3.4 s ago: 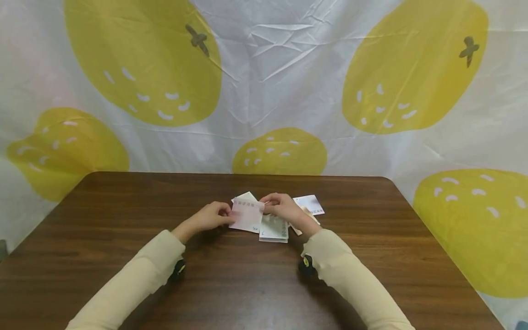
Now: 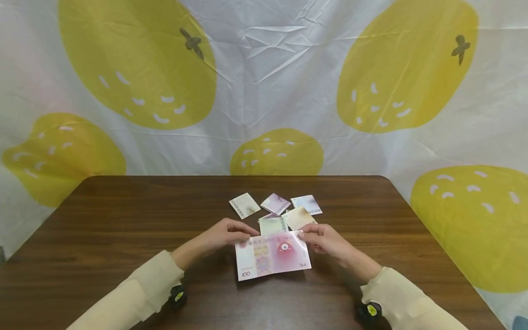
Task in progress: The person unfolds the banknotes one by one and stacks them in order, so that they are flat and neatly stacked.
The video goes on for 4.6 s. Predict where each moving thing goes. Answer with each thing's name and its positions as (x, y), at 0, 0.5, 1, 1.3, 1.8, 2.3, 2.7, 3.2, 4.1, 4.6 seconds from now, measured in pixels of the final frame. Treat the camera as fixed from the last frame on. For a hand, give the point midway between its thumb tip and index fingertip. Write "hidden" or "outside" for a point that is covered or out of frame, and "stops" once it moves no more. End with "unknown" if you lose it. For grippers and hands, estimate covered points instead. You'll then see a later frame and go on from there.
pink 100 banknote: (272, 255) (276, 263) (277, 270) stops
left hand: (258, 233) (258, 242) (259, 248) (259, 251) (258, 253) (257, 253) (258, 248) (259, 230) (266, 223) (267, 224)
right hand: (299, 232) (302, 239) (302, 246) (302, 248) (302, 252) (303, 252) (302, 239) (298, 224) (286, 222) (285, 222)

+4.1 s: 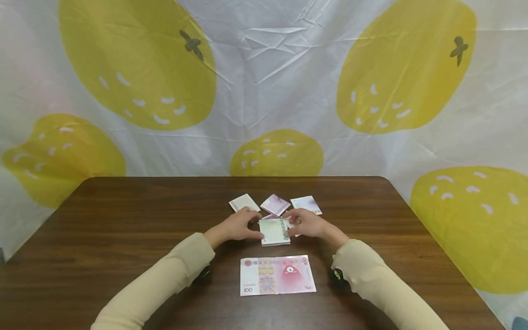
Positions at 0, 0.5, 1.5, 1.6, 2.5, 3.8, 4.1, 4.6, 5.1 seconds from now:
green 50 banknote: (275, 231) (274, 232) (275, 233) (275, 233) (277, 220) (275, 227) (276, 231) (277, 239) (279, 239)
left hand: (266, 224) (266, 225) (266, 220) (265, 218) (262, 215) (267, 215) (270, 214) (271, 220) (269, 219)
right hand: (286, 223) (285, 223) (287, 218) (286, 217) (290, 211) (292, 219) (292, 222) (293, 226) (298, 223)

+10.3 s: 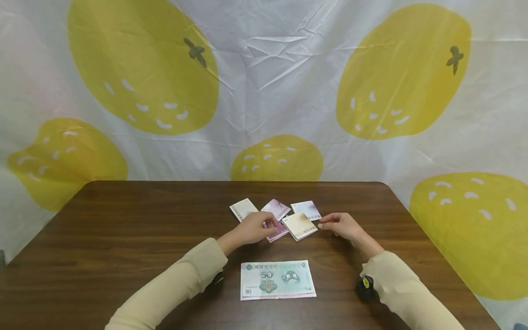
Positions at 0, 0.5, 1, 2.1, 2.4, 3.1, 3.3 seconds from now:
tan 20 banknote: (299, 225) (299, 225) (298, 226) (298, 229) (295, 224) (292, 211) (289, 207)
right hand: (319, 221) (315, 222) (312, 224) (311, 226) (309, 221) (304, 214) (304, 213)

